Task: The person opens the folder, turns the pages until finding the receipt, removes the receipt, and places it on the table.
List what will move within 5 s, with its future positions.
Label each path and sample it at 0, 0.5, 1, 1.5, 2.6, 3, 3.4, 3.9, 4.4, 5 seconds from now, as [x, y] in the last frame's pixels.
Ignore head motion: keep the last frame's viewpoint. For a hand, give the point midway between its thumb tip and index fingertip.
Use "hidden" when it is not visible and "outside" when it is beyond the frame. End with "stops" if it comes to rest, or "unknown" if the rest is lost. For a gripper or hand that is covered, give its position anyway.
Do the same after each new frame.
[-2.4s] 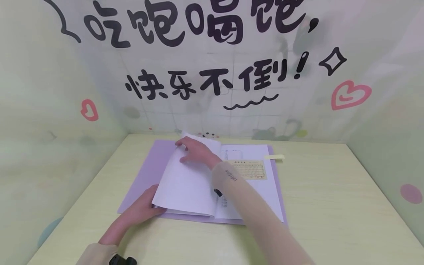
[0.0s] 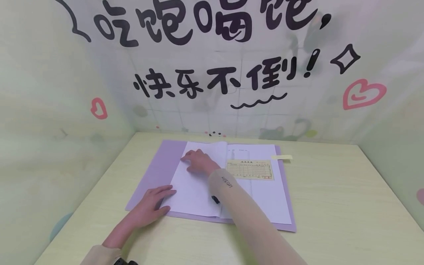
right hand: [179, 164] [179, 164] [178, 164] [177, 153] [237, 132] [252, 137] [260, 151] [263, 163] stops

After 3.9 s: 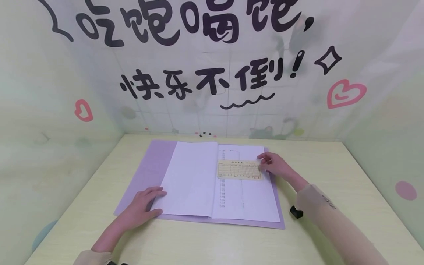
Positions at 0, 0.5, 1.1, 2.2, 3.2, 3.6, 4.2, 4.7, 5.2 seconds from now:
pale yellow receipt: [240, 170] [240, 170] [241, 171] [240, 172] [241, 170] [245, 166] [259, 162] [277, 158] [304, 157]
right hand: [253, 163] [253, 164] [253, 166] [253, 166] [254, 163] [259, 159] [273, 155] [293, 151] [322, 153]

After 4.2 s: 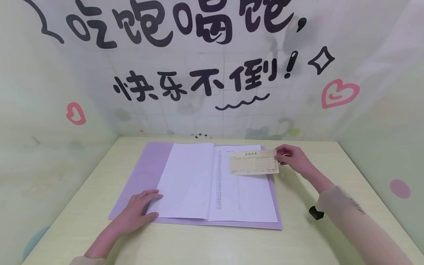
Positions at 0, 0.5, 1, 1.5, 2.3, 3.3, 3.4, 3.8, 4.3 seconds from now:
pale yellow receipt: [254, 163] [273, 158] [299, 157] [310, 167] [307, 181] stops
right hand: [269, 155] [288, 151] [317, 153] [326, 164] [319, 173] stops

